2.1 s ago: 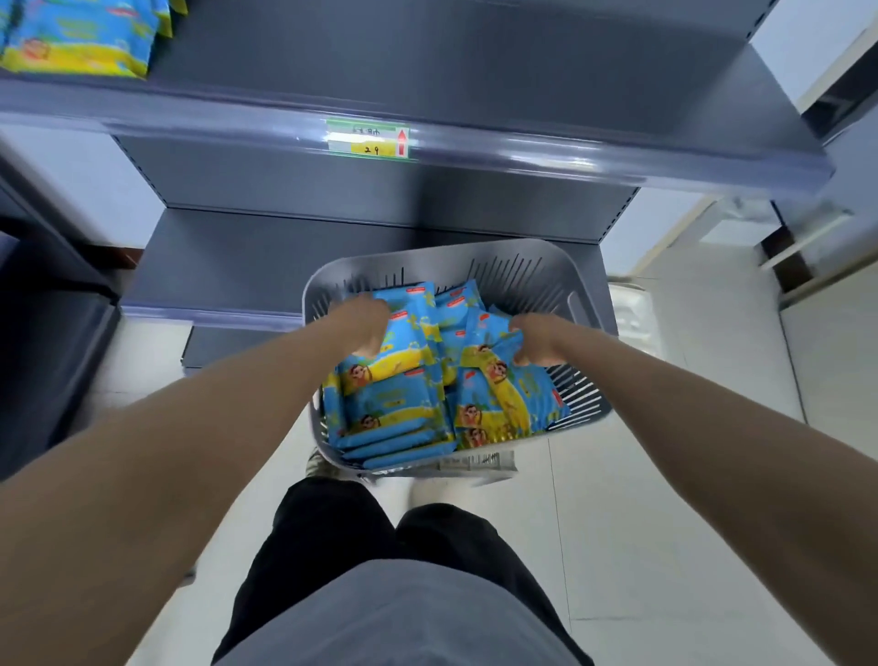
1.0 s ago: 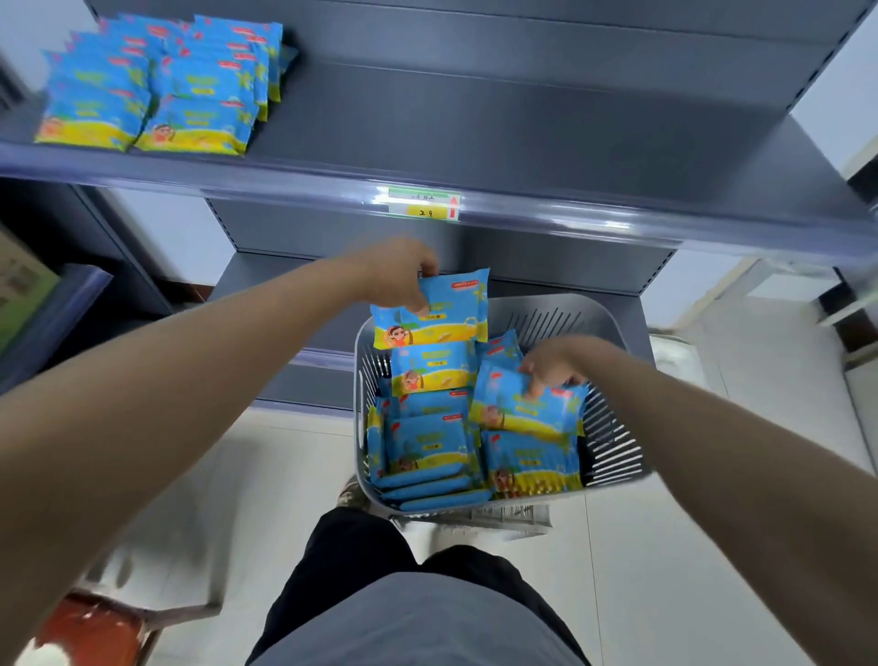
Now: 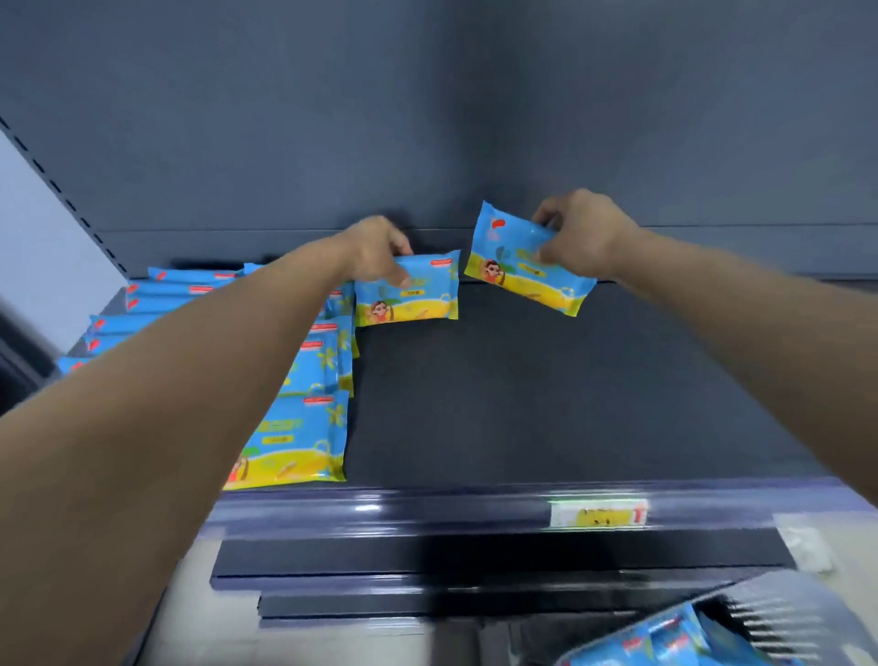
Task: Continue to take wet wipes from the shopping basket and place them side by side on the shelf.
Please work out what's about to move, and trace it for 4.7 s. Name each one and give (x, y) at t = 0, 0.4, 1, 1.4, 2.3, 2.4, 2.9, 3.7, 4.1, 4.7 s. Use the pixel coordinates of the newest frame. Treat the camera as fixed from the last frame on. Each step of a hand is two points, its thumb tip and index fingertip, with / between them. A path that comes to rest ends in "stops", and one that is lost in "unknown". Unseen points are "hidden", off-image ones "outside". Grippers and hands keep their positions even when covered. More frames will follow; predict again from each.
blue and yellow wet wipes pack: (407, 288) (412, 281) (407, 294) (425, 295) hidden hidden hidden (432, 287) stops
blue and yellow wet wipes pack: (530, 261) (487, 306) (518, 289) (506, 295) (493, 287) (491, 286) (485, 283) stops
blue and yellow wet wipes pack: hidden hidden hidden hidden outside outside outside (521, 404) (412, 321) (409, 315)
blue and yellow wet wipes pack: hidden hidden hidden hidden outside outside outside (676, 363) (554, 323) (516, 312)
left hand: (410, 288)/(410, 274) (414, 273)/(418, 253) (401, 282)/(405, 261) (421, 275)/(422, 264) outside outside outside (528, 410)/(512, 377) (422, 317)/(414, 288) (408, 299)/(408, 274)
right hand: (542, 246)/(532, 228) (490, 291)/(484, 274) (534, 264)/(525, 264) (534, 275)/(526, 260) outside outside outside (729, 359)/(695, 338) (577, 303)/(542, 277) (540, 300)/(530, 267)

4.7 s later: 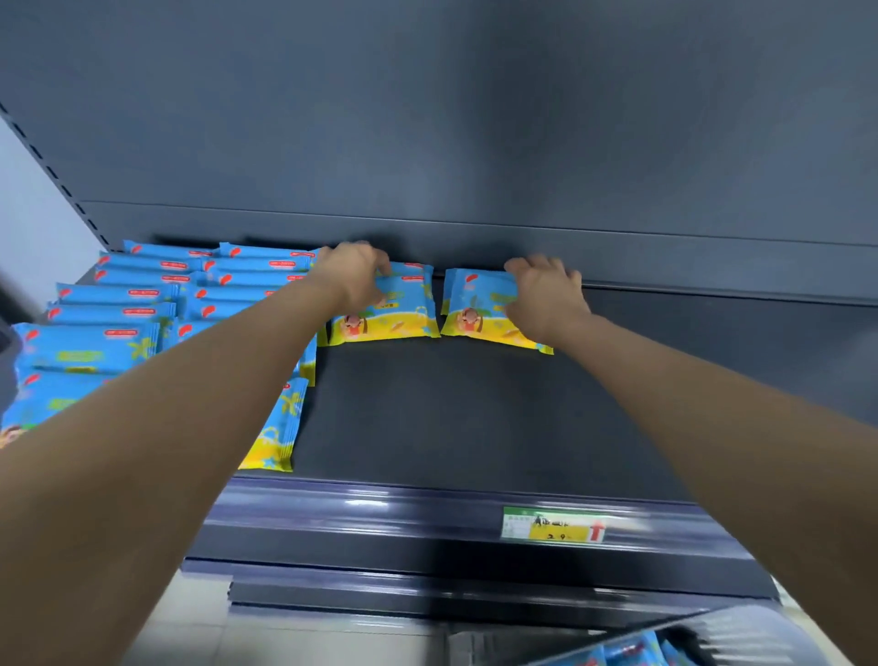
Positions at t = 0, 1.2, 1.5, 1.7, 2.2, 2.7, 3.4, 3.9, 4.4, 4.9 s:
blue and yellow wet wipes pack: (497, 312) (487, 293) stops
blue and yellow wet wipes pack: outside outside outside outside outside outside outside (440, 409) (384, 329) (398, 331)
blue and yellow wet wipes pack: hidden outside outside outside outside outside outside (615, 366) (500, 336) (500, 333)
left hand: (383, 290)/(386, 265) outside outside outside outside outside outside (421, 440)/(396, 400) (364, 324)/(323, 280) (360, 337)/(338, 293)
right hand: (519, 301)/(512, 266) outside outside/(667, 664) outside/(656, 644) outside outside/(652, 627) outside (688, 331)/(625, 329) (534, 338)/(519, 310) (547, 334)/(551, 287)

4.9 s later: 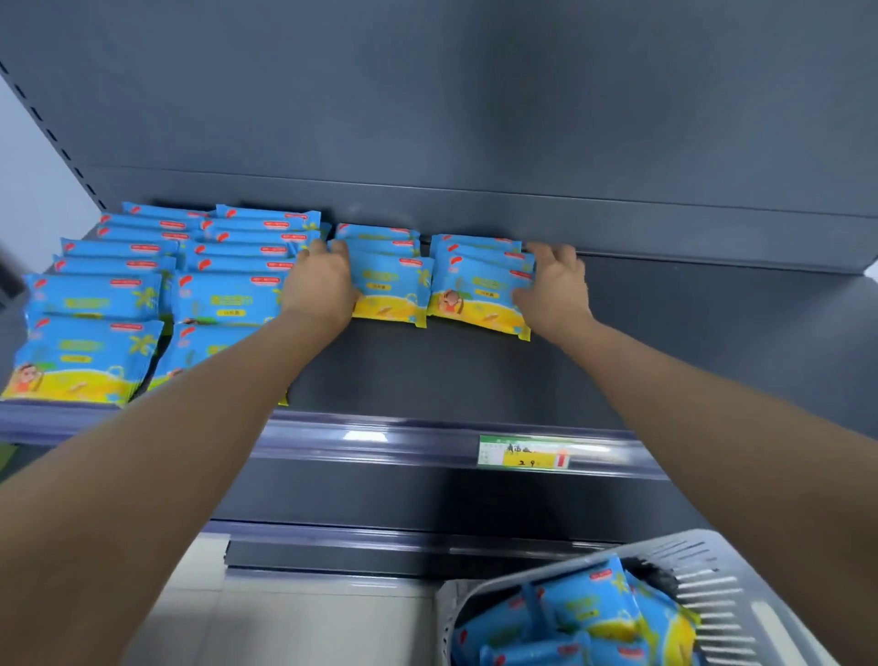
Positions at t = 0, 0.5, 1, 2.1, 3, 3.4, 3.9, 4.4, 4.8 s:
blue and yellow wet wipes pack: outside outside outside (518, 473) (366, 308) (383, 321) (374, 345) stops
blue and yellow wet wipes pack: hidden outside (640, 665) (663, 421) (474, 308) (486, 325) stops
left hand: (350, 291)/(330, 251) (542, 488)/(539, 461) outside/(518, 656) (495, 492)/(488, 467) (347, 298)/(350, 257) (362, 301)/(367, 265) (572, 642)/(564, 599) outside/(525, 644) outside/(516, 664)
right hand: (523, 289)/(528, 246) (631, 448)/(610, 416) (665, 656)/(634, 611) (686, 415)/(689, 398) (512, 288)/(506, 255) (526, 343)/(518, 308) (670, 569)/(645, 529) (642, 632)/(624, 565) (601, 628)/(616, 587)

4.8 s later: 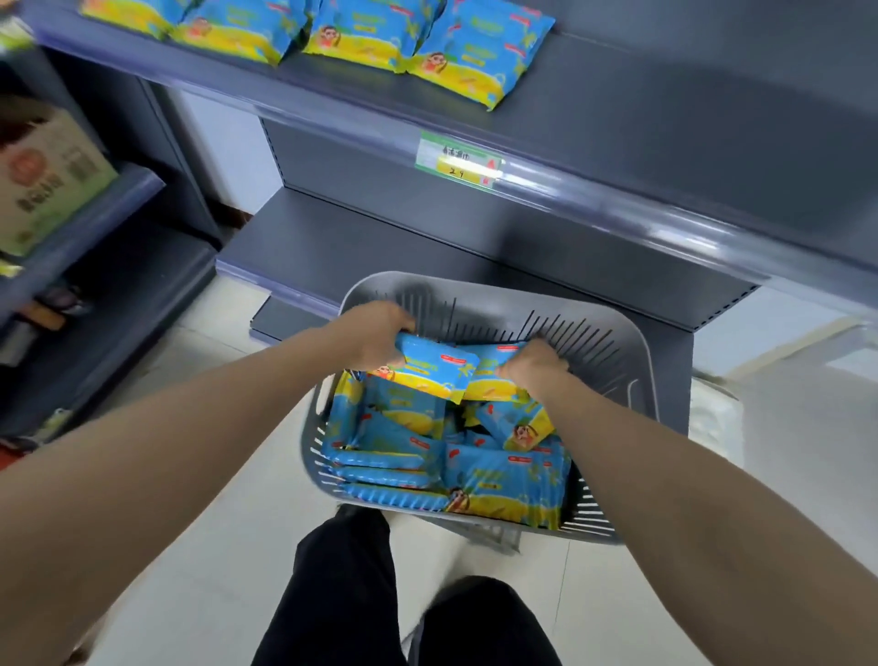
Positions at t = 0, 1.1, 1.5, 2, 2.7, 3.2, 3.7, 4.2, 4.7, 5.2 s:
blue and yellow wet wipes pack: (425, 368) (351, 9) (369, 41) (391, 42) (374, 28) stops
blue and yellow wet wipes pack: (494, 371) (458, 67) (479, 41) (476, 59) stops
blue and yellow wet wipes pack: hidden hidden hidden (403, 396) (403, 396) (412, 403) (452, 340) (401, 71) (341, 13) (358, 50)
blue and yellow wet wipes pack: hidden (529, 409) (529, 409) (529, 409) (529, 409) (523, 412) (549, 396) (561, 76) (469, 78) (475, 66)
left hand: (394, 356)/(403, 343) outside (349, 13)/outside (368, 16)/outside (419, 369)/(427, 343) (398, 399)/(405, 378) (441, 325)/(445, 312) (377, 65)/(359, 29) outside (352, 22)/outside
right hand: (494, 375)/(525, 363) (473, 62)/(498, 24) (507, 38)/outside (519, 39)/(531, 1) (534, 356)/(535, 333) (531, 416)/(520, 358) (547, 386)/(547, 353) (564, 57)/(573, 24) (475, 61)/(498, 35) (504, 32)/outside

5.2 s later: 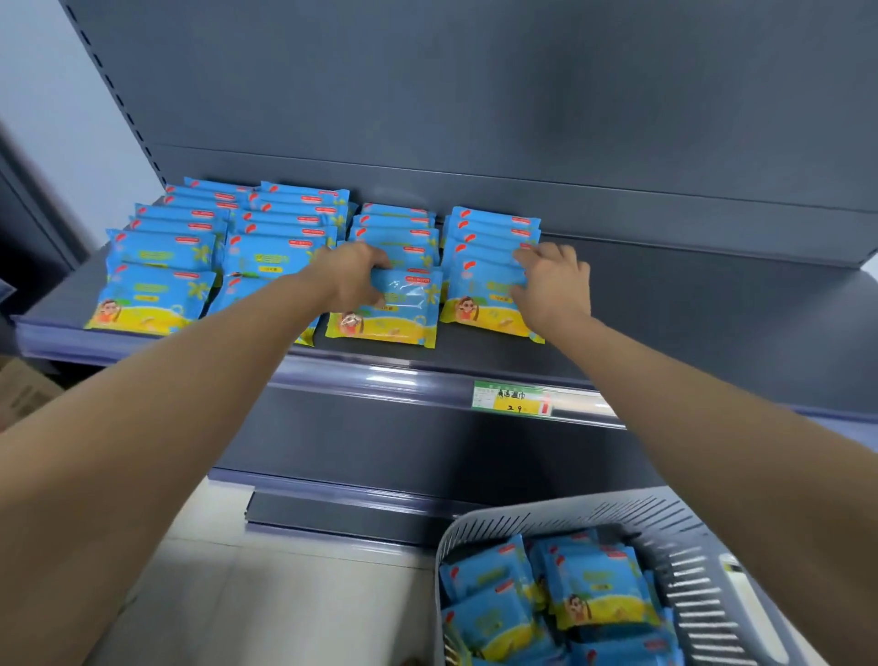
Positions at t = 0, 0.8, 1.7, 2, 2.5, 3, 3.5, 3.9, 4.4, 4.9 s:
blue and yellow wet wipes pack: (491, 297) (497, 319) (497, 319) (497, 319) (497, 319) hidden hidden hidden hidden hidden
blue and yellow wet wipes pack: hidden hidden outside (562, 603) (550, 489) (393, 316) (393, 314) (398, 308) (403, 313) (396, 320)
blue and yellow wet wipes pack: (601, 588) (601, 588) (605, 587) (606, 594) (643, 515) (520, 327) (498, 287) (498, 301) stops
left hand: (383, 295)/(387, 259) (576, 508)/(576, 482) outside (553, 634)/(549, 617) (539, 512)/(544, 503) (366, 304)/(381, 291) (380, 304)/(387, 278) (385, 299)/(384, 273) (454, 310)/(448, 270) (573, 664)/(559, 626)
right hand: (522, 279)/(519, 247) (639, 506)/(628, 485) (621, 606)/(599, 552) (614, 627)/(602, 565) (648, 511)/(657, 494) (533, 327)/(538, 320) (512, 286)/(527, 247) (525, 280)/(542, 241) (581, 353)/(576, 328) (645, 585)/(633, 568)

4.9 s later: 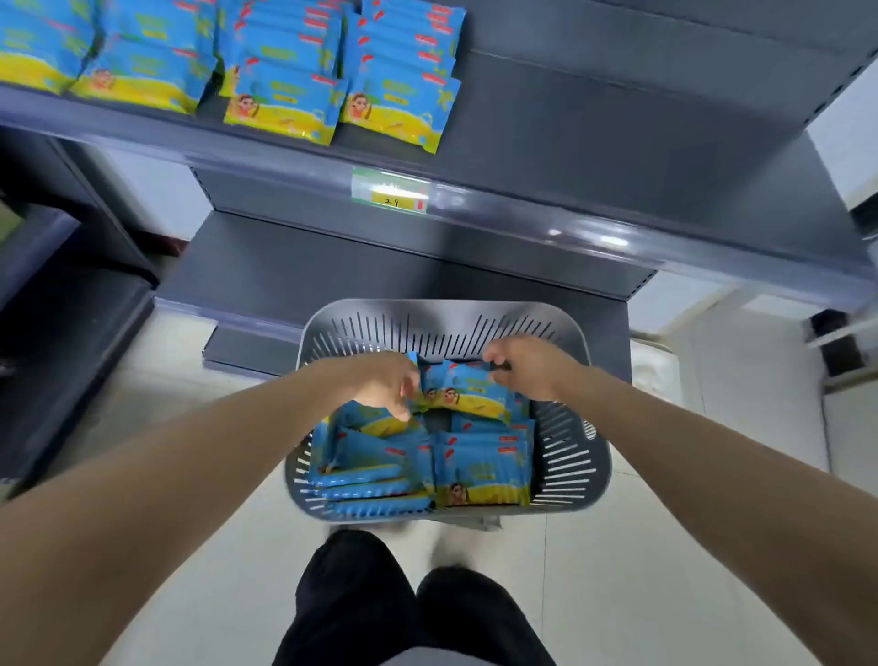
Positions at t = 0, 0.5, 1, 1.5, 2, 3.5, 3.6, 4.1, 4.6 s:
blue and yellow wet wipes pack: hidden (373, 466) (383, 434) (385, 374) (433, 175) (521, 65) (528, 61) (523, 75) (523, 75)
blue and yellow wet wipes pack: hidden (484, 443) (485, 443) (485, 448) (581, 86) (593, 80) (590, 82) (597, 86) (597, 86)
left hand: (412, 417)/(413, 398) (364, 475)/(367, 464) (366, 435)/(369, 425) (374, 378)/(383, 364) (421, 166)/(432, 149) (506, 35)/(517, 9) (516, 33)/(528, 7) (508, 137)/(509, 109) (361, 445)/(360, 409)
right hand: (493, 373)/(490, 364) (487, 455)/(489, 430) (492, 454)/(489, 431) (492, 442)/(510, 432) (608, 62)/(596, 46) (618, 58)/(615, 41) (621, 53)/(616, 38) (580, 109)/(566, 82) (474, 411)/(467, 394)

